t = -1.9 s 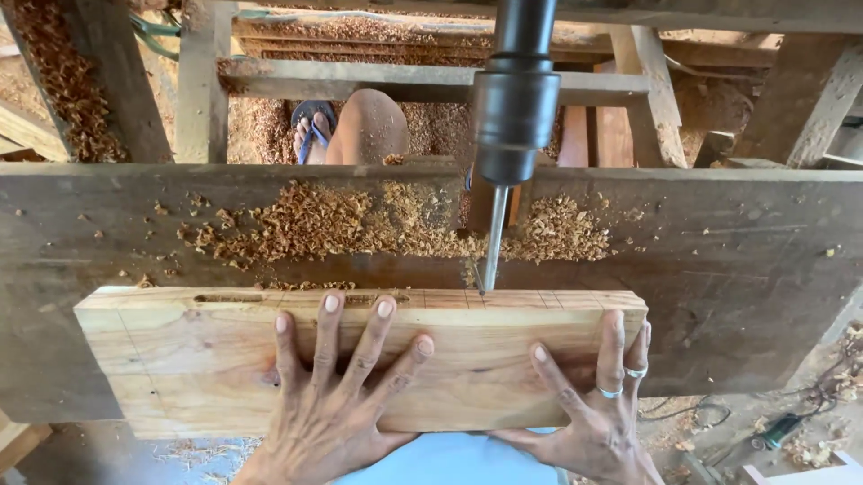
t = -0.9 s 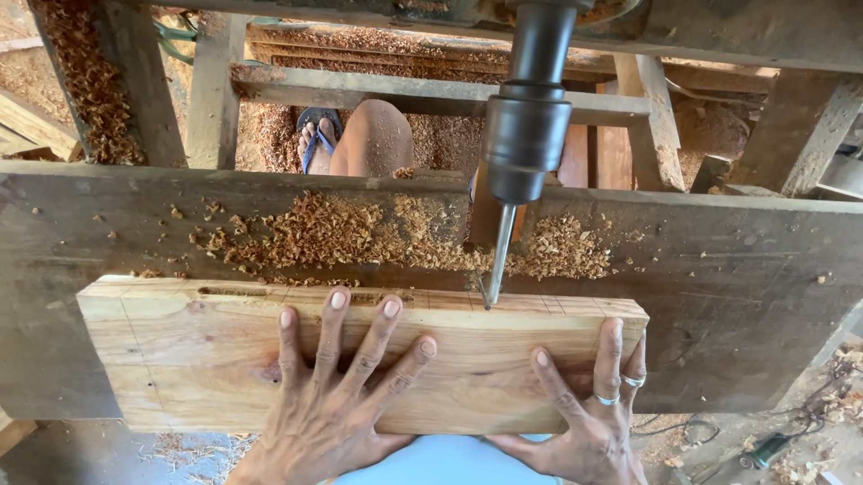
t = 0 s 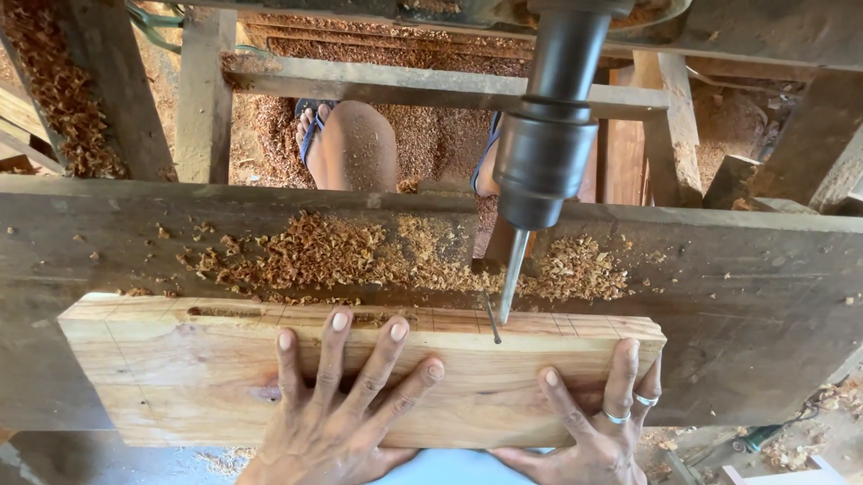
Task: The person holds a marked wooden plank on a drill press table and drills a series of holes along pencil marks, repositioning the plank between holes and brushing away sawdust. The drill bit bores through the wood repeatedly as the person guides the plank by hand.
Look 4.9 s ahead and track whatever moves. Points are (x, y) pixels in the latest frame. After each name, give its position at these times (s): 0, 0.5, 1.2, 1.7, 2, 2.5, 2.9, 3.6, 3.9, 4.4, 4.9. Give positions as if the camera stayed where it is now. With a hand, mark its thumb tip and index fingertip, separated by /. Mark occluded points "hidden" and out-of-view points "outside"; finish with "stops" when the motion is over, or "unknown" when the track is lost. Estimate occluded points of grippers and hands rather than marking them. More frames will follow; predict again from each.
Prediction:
light wooden plank with pencil marks: (367, 375) (373, 372) (370, 368) (371, 363) (373, 394) (365, 383) (364, 379) (356, 376) (356, 373) stops
left hand: (422, 452)/(436, 362) (419, 451)/(437, 361) (430, 457)/(437, 361) (430, 461)/(437, 355) (428, 474)/(432, 382) (422, 466)/(432, 377) (424, 458)/(434, 372) (419, 456)/(428, 365) (408, 454)/(429, 367) (409, 459)/(427, 363) (416, 457)/(428, 355)
right hand: (496, 454)/(543, 372) (497, 454)/(544, 373) (498, 448)/(548, 366) (496, 454)/(548, 369) (494, 464)/(541, 393) (489, 464)/(535, 389) (489, 456)/(536, 382) (489, 455)/(533, 377) (490, 452)/(535, 375) (491, 451)/(538, 371) (493, 441)/(540, 366)

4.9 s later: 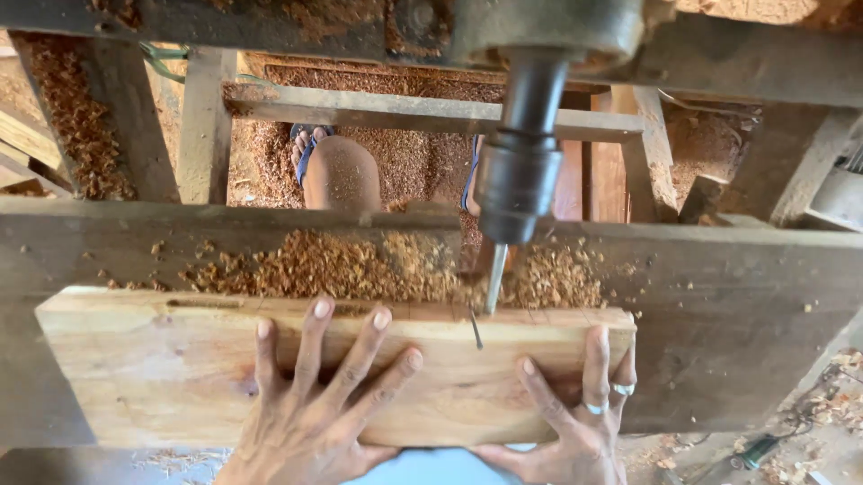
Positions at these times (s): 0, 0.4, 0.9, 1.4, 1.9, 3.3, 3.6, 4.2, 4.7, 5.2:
light wooden plank with pencil marks: (341, 370) (354, 394) (350, 394) (350, 385) (346, 389) (343, 384) (344, 383) (342, 379) (346, 393) (345, 385)
left hand: (404, 458)/(414, 354) (413, 478)/(412, 387) (408, 478)/(418, 387) (410, 475)/(420, 380) (406, 470)/(419, 378) (405, 472)/(419, 375) (405, 466)/(419, 372) (405, 463)/(419, 369) (412, 473)/(417, 384) (404, 472)/(417, 376)
right hand: (481, 442)/(524, 364) (482, 473)/(517, 396) (479, 470)/(521, 393) (481, 464)/(522, 390) (485, 463)/(522, 389) (484, 460)/(523, 384) (483, 456)/(524, 382) (486, 457)/(527, 382) (482, 471)/(520, 395) (483, 467)/(521, 390)

